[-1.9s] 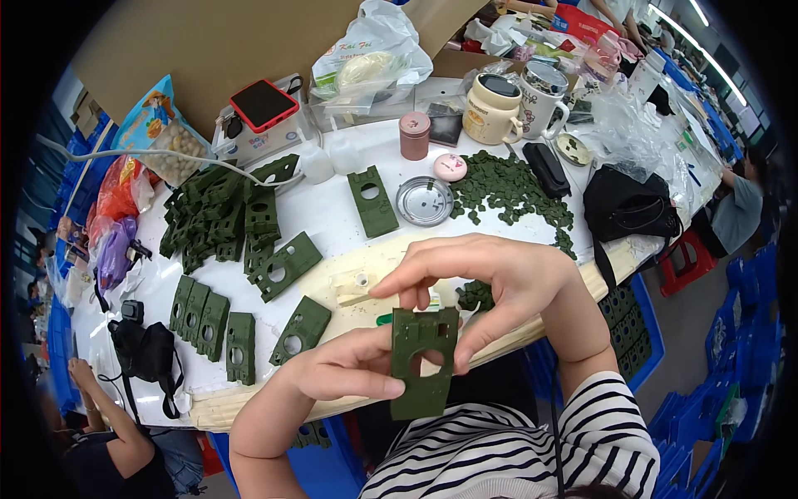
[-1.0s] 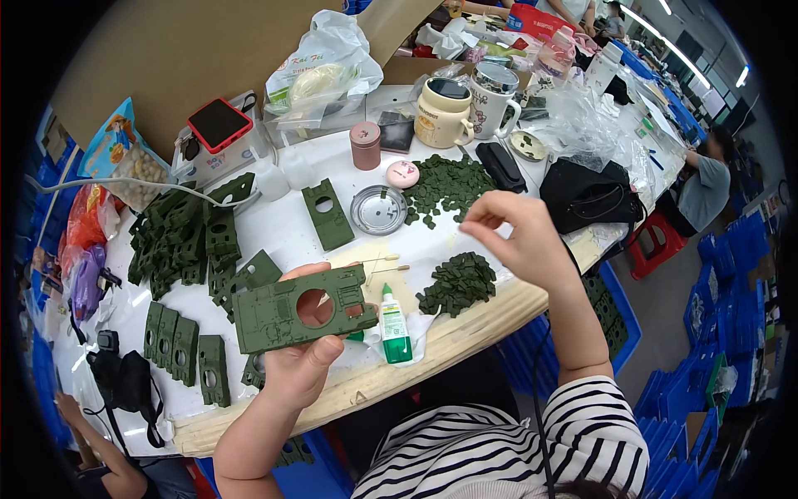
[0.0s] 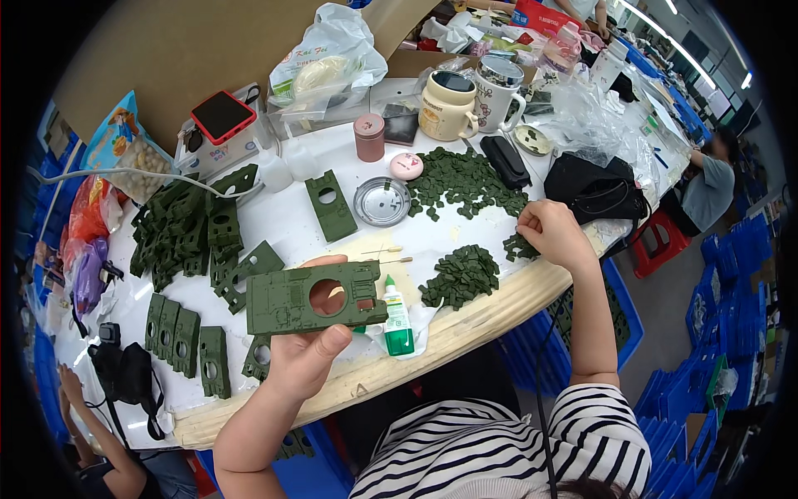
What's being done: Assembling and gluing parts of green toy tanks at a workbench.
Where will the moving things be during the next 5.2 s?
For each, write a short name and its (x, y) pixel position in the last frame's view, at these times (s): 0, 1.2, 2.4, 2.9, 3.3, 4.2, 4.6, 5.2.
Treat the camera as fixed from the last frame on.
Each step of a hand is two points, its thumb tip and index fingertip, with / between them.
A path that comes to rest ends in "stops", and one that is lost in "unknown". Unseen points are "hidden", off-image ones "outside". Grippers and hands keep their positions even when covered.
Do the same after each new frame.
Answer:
green toy tank hull: (315, 297) (276, 268) (300, 266) (299, 267) (300, 267) (305, 271) (287, 262) (281, 263)
small green plastic hatch piece: (519, 231) (340, 208) (356, 294) (351, 293) (351, 293) (357, 299) (337, 283) (331, 281)
left hand: (342, 328)/(327, 258) (306, 290)/(295, 226) (334, 300)/(316, 232) (335, 300)/(311, 232) (335, 300)/(311, 232) (342, 305)/(320, 236) (318, 291)/(308, 227) (317, 289)/(297, 223)
right hand: (524, 229)/(527, 226) (371, 219)/(348, 203) (375, 298)/(377, 288) (369, 298)/(375, 287) (370, 296)/(376, 287) (376, 300)/(380, 289) (369, 303)/(342, 280) (366, 302)/(339, 282)

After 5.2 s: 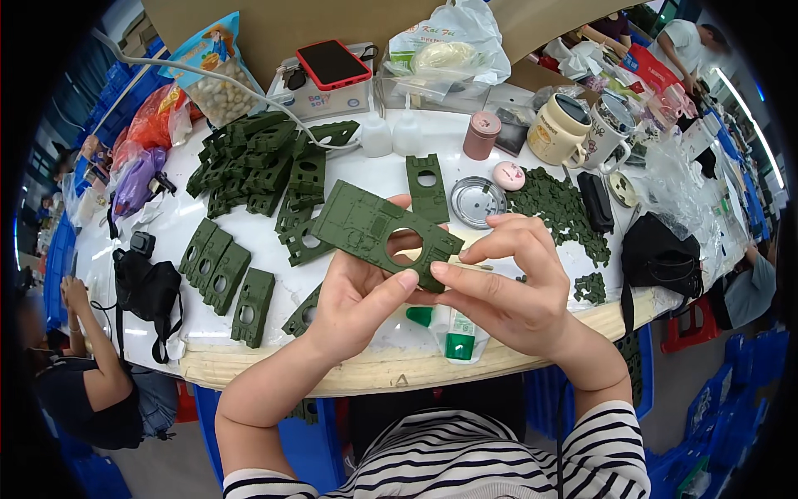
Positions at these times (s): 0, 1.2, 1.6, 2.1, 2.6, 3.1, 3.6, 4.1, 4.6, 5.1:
green toy tank hull: (387, 235) (422, 261) (455, 326) (420, 255) (211, 251) (208, 263) stops
small green plastic hatch piece: (428, 269) (444, 314) hidden hidden hidden hidden hidden hidden hidden hidden
left hand: (414, 273)/(403, 197) (430, 307)/(440, 235) (433, 363)/(472, 306) (409, 289)/(394, 220) (216, 276)/(193, 243) (311, 177)/(292, 130) (370, 49)/(369, 29) (398, 49)/(399, 25) (411, 51)/(403, 37) (329, 233)/(298, 198)
right hand: (453, 300)/(442, 274) (460, 309)/(459, 205) (481, 280)/(467, 273) (489, 243)/(480, 222) (499, 224)/(491, 224) (405, 327)/(397, 306) (327, 319)/(319, 278) (322, 342)/(319, 297) (329, 313)/(330, 267) (417, 390)/(428, 381)

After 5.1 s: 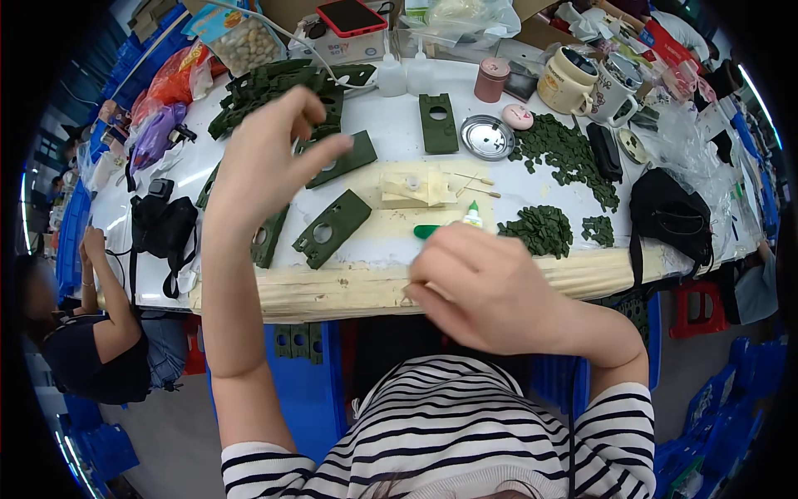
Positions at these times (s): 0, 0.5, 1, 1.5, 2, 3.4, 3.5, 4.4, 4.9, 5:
green toy tank hull: (332, 228) (350, 237) (431, 217) (417, 158) (406, 162) (405, 160) (407, 163) (419, 187) stops
small rounded green hatch cover: hidden hidden hidden hidden (553, 128) (481, 138) (480, 142) (465, 164) (456, 169) (456, 169)
left hand: (345, 146)/(318, 116) (333, 266)/(329, 194) (434, 292)/(417, 151) (433, 182)/(432, 124) (419, 184)/(423, 134) (422, 186)/(414, 129) (425, 190)/(414, 133) (446, 216)/(431, 150) (449, 222)/(434, 156) (450, 222)/(433, 156)
right hand: (420, 290)/(431, 278) (438, 273)/(438, 219) (464, 264)/(480, 182) (560, 141)/(561, 139) (556, 133)/(559, 133) (489, 147)/(480, 132) (490, 147)/(480, 133) (473, 171)/(475, 162) (466, 176)/(469, 172) (465, 176)/(470, 172)

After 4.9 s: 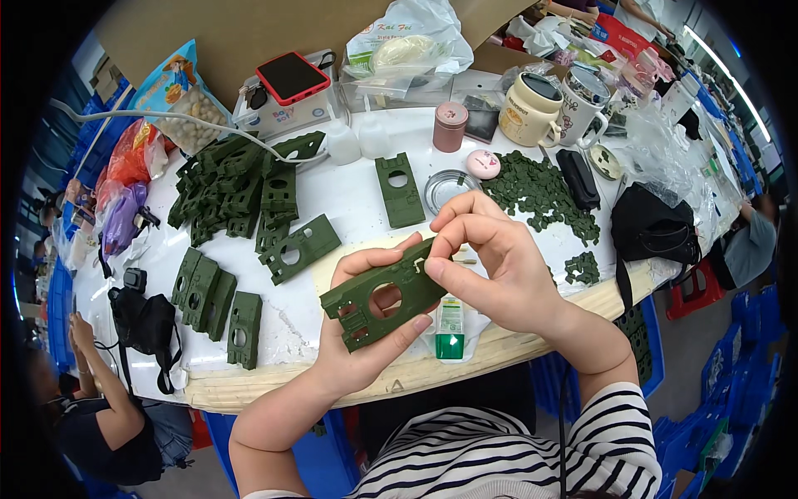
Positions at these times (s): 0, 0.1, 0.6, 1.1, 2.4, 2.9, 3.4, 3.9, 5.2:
green toy tank hull: (388, 294) (388, 295) (389, 296) (389, 297) (377, 280) (388, 276) (409, 285) (418, 294) (444, 331)
small rounded green hatch cover: (423, 264) (423, 265) (420, 266) (420, 266) (401, 266) (410, 262) (434, 279) (444, 291) hidden
small green plastic hatch piece: hidden hidden hidden hidden hidden (471, 221) (460, 231) (450, 248) (426, 301)
left hand: (424, 321)/(397, 253) (425, 320)/(395, 254) (423, 320)/(396, 254) (423, 320)/(395, 258) (409, 310)/(371, 237) (410, 311)/(383, 228) (421, 322)/(407, 240) (432, 329)/(426, 252) (447, 357)/(456, 312)
right hand: (434, 272)/(438, 263) (434, 271)/(438, 264) (431, 271)/(439, 263) (431, 270)/(442, 263) (486, 300)/(488, 285) (483, 234)/(475, 219) (466, 233)/(455, 226) (460, 249)/(454, 248) (443, 310)/(447, 304)

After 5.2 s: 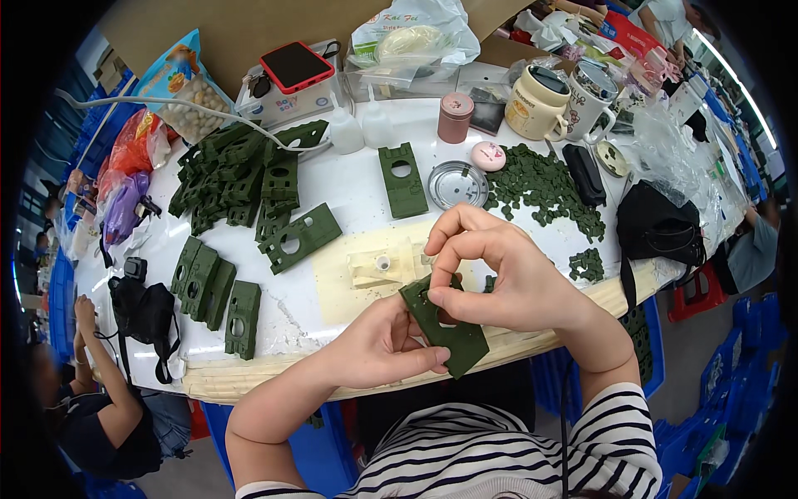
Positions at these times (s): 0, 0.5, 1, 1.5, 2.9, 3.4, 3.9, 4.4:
green toy tank hull: (445, 324) (444, 323) (442, 316) (440, 314) (444, 329) (417, 331) (361, 282) (378, 286)
small green plastic hatch piece: (428, 293) (425, 292) (423, 291) (422, 290) (419, 297) (440, 283) (414, 266) (427, 274)
left hand: (447, 351)/(457, 306) (445, 349)/(454, 306) (445, 347)/(449, 305) (446, 346)/(449, 303) (438, 361)/(455, 295) (390, 298)/(416, 273) (400, 326)/(387, 232) (413, 331)/(408, 246)
right hand: (445, 302)/(449, 296) (443, 302)/(447, 295) (442, 300)/(447, 294) (440, 300)/(446, 293) (454, 291)/(434, 257) (481, 337)/(440, 264) (516, 281)/(518, 246) (575, 260)/(581, 256)

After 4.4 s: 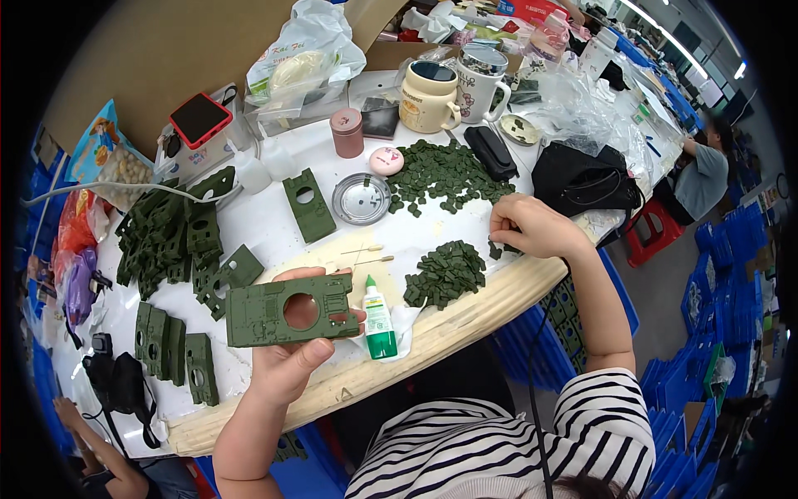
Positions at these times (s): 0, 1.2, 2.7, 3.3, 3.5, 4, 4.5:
green toy tank hull: (292, 311) (286, 295) (284, 280) (287, 282) stops
small green plastic hatch piece: (334, 289) (326, 273) (328, 269) hidden hidden hidden hidden
small green plastic hatch piece: (491, 242) (339, 209) (339, 291) (339, 297) stops
left hand: (331, 344)/(314, 268) (321, 319)/(306, 255) (319, 308)/(299, 243) (327, 310)/(305, 248) stops
right hand: (498, 237)/(503, 231) (366, 209)/(350, 207) (357, 291)/(355, 280) (358, 300)/(360, 289) stops

